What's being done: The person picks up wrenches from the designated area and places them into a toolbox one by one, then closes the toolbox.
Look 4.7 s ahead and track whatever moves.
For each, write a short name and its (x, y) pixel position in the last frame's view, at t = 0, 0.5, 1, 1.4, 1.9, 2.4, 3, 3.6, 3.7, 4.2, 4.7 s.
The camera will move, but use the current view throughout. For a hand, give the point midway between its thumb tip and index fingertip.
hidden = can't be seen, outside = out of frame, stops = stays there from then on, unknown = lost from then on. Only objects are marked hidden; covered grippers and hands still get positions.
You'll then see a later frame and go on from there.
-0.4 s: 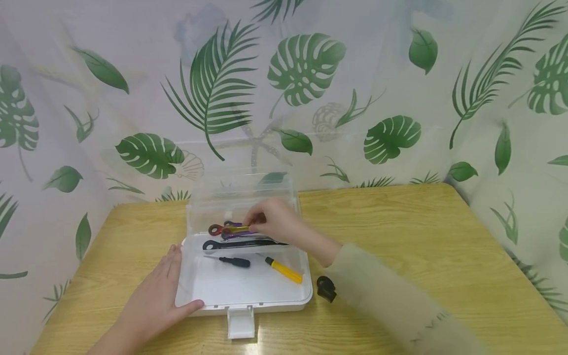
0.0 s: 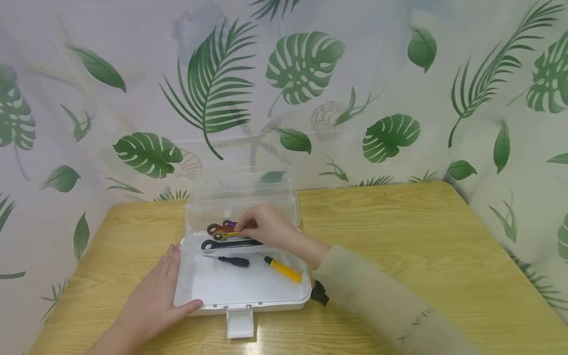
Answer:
gold wrench: (241, 234) (243, 234) (250, 240) stops
right hand: (252, 229) (252, 228) (257, 227) (263, 227) (279, 227) (298, 227) (326, 233) (348, 245) (351, 248) (354, 261) (354, 273)

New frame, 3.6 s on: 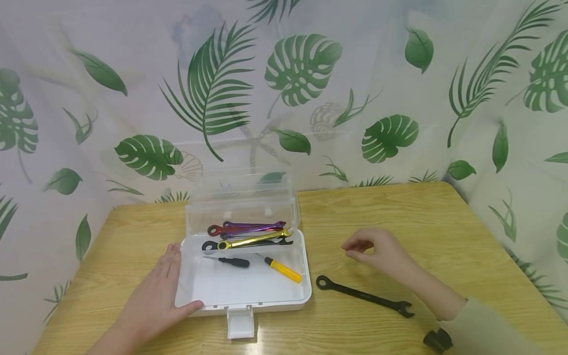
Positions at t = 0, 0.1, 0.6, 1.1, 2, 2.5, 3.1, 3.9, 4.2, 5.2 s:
large black wrench: (365, 296) (365, 296) (365, 296) (365, 296) (363, 294) (363, 292) (363, 281) (349, 247) (333, 233) (286, 219)
right hand: (347, 245) (350, 248) (354, 261) (353, 273) (356, 286) (356, 287) (355, 274) (342, 242) (329, 231) (290, 216)

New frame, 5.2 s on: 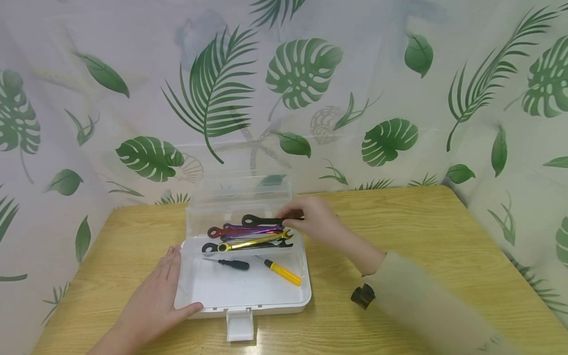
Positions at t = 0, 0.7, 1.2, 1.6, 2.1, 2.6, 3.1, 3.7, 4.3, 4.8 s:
large black wrench: (286, 221) (252, 224) (247, 228) (245, 232) stops
right hand: (290, 218) (259, 220) (253, 223) (251, 227) (252, 225) (257, 219) (270, 208) (294, 189) (308, 189) (306, 198)

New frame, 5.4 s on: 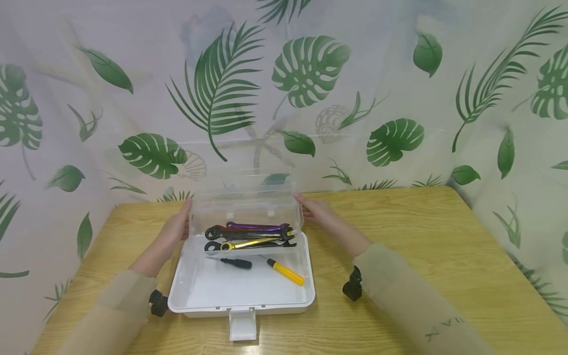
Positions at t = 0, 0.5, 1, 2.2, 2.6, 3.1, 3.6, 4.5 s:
left hand: (207, 204) (207, 204) (206, 202) (207, 205) (196, 202) (190, 204) (186, 214) (193, 240)
right hand: (304, 197) (303, 196) (303, 195) (305, 191) (307, 191) (308, 201) (306, 212) (308, 239)

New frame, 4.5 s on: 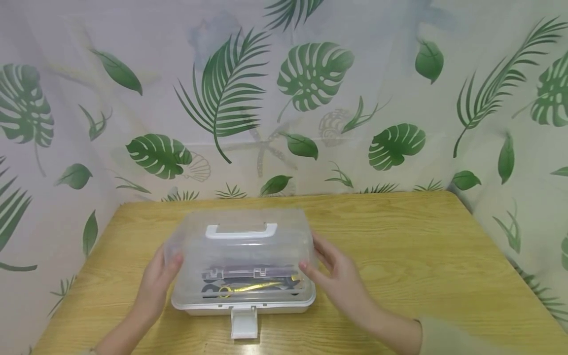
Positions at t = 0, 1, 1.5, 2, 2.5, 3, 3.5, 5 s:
left hand: (196, 239) (206, 261) (204, 262) (211, 268) (233, 288) (241, 294) (244, 293) (245, 290)
right hand: (310, 240) (310, 266) (311, 267) (298, 277) (276, 298) (267, 293) (264, 292) (259, 296)

